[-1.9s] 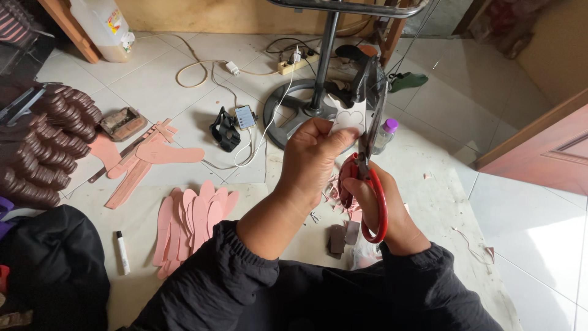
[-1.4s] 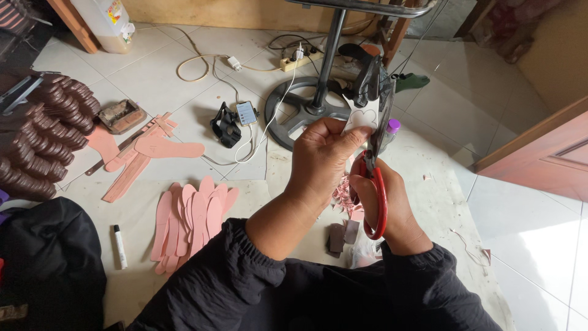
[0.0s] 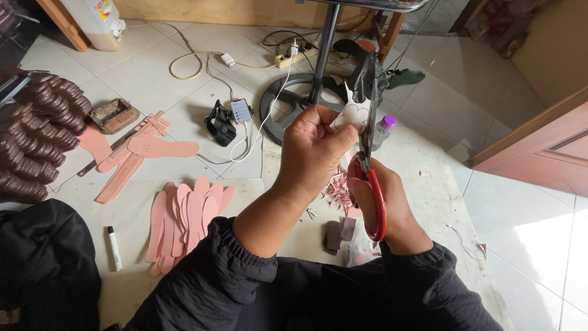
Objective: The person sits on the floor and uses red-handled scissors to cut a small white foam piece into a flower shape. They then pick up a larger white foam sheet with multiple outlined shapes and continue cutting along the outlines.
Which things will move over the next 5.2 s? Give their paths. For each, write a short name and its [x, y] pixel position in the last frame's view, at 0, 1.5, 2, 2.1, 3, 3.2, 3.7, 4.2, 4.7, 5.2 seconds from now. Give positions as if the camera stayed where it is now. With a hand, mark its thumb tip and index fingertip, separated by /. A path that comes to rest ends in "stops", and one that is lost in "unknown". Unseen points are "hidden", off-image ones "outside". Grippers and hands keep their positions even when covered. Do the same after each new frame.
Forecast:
small white foam piece with flower outline: [353, 116] [348, 117] [346, 117] [346, 117] [354, 127] [353, 127] [356, 130] [358, 130] [356, 129] [364, 142]
left hand: [355, 128]/[347, 125] [352, 130]/[350, 118] [348, 128]/[347, 119] [349, 128]/[347, 119] [354, 134]/[359, 124] [356, 131]/[360, 128] [357, 134]/[358, 130] [358, 132]/[361, 129] [358, 130]/[356, 130] [360, 135]/[362, 130]

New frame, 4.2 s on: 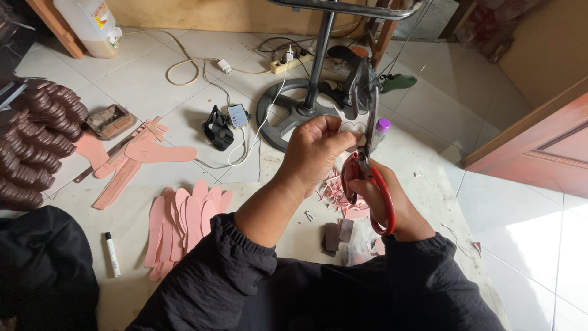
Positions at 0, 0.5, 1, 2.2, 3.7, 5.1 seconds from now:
small white foam piece with flower outline: [352, 132] [351, 132] [359, 144] [353, 136] [347, 139] [339, 136]
left hand: [352, 134]/[355, 131] [352, 133]/[350, 132] [354, 138]/[356, 132] [353, 134]/[357, 136] [352, 140]/[343, 150] [349, 139]/[351, 140]

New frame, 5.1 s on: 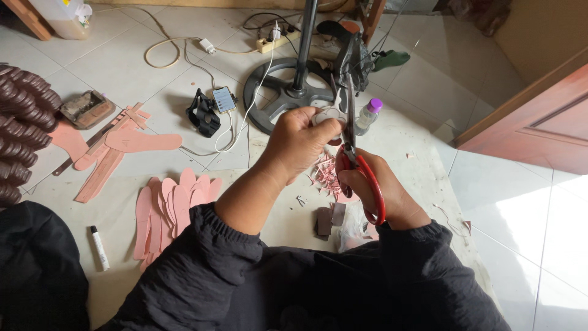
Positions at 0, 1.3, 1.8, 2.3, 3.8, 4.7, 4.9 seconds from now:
red-handled scissors: [350, 149] [356, 150] [361, 144] [361, 147] [358, 151] stops
small white foam piece with flower outline: [329, 118] [332, 119] [342, 107] [343, 112] [335, 115] stops
left hand: [339, 122]/[342, 122] [345, 126]/[346, 126] [347, 115]/[351, 116] [349, 122]/[352, 125] [342, 130]/[336, 135] [337, 127]/[338, 128] [339, 119]/[338, 117]
right hand: [344, 176]/[342, 176] [351, 176]/[352, 179] [352, 169]/[351, 174] [353, 177]/[353, 176] [354, 179]/[354, 181] stops

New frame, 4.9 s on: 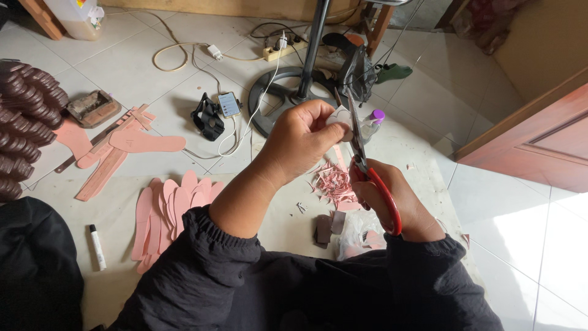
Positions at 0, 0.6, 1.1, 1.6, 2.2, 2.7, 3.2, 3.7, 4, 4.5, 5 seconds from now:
red-handled scissors: [360, 158] [364, 159] [365, 159] [370, 158] [370, 161] [372, 160] [369, 158] [369, 159] [366, 158] stops
small white foam piece with flower outline: [339, 120] [348, 129] [353, 134] [354, 131] [361, 142] [364, 139] [360, 139] [354, 139] [354, 139] [353, 137] [349, 122]
left hand: [345, 128]/[344, 126] [354, 134]/[352, 130] [352, 135]/[356, 131] [356, 132]/[356, 126] [360, 135]/[364, 133] [359, 134]/[362, 128] [357, 131]/[362, 128] [352, 131]/[356, 131] [352, 134]/[355, 136] [350, 133]/[353, 133] [353, 125]/[356, 125]

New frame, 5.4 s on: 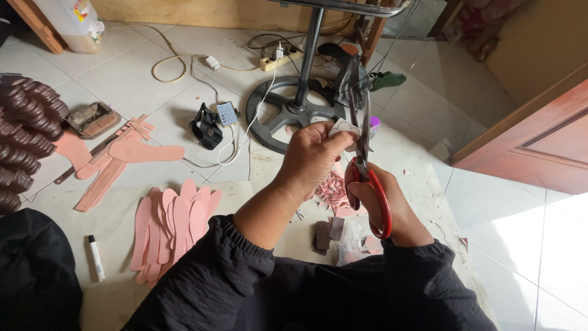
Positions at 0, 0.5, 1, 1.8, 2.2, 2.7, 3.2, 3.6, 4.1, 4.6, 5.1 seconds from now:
small white foam piece with flower outline: [345, 131] [345, 128] [336, 131] [345, 116] [350, 121] [350, 120] [342, 125] [338, 128] stops
left hand: [350, 134]/[355, 135] [351, 132]/[354, 134] [343, 137]/[343, 140] [347, 128]/[353, 124] [354, 132]/[358, 133] [353, 131]/[356, 134] [343, 136]/[348, 135] [342, 138]/[346, 140] [337, 138]/[338, 143] stops

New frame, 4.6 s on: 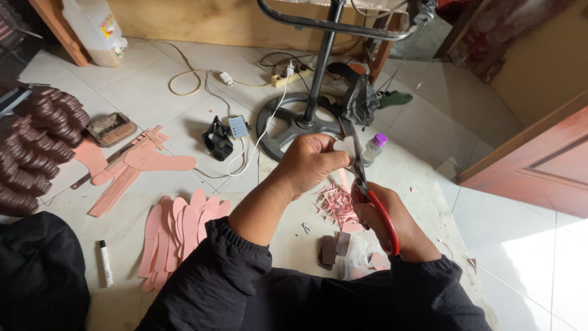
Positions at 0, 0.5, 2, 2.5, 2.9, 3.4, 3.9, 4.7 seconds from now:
red-handled scissors: [360, 177] [362, 177] [372, 181] [374, 179] [375, 178] [375, 176] [375, 176] [370, 180]
small white foam piece with flower outline: [345, 148] [345, 147] [361, 160] [365, 160] [363, 155] [364, 153] [365, 156] [355, 153]
left hand: [348, 158]/[348, 162] [349, 156]/[350, 159] [360, 160]/[364, 155] [367, 161]/[370, 154] [364, 159]/[367, 153] [363, 152]/[368, 153] [364, 156]/[367, 157] [360, 155]/[361, 152]
right hand: [358, 208]/[358, 210] [359, 204]/[360, 207] [362, 204]/[362, 201] [365, 201]/[362, 202] [368, 200]/[366, 202] [369, 197]/[367, 200] [368, 196]/[365, 200] [361, 202]/[359, 203]

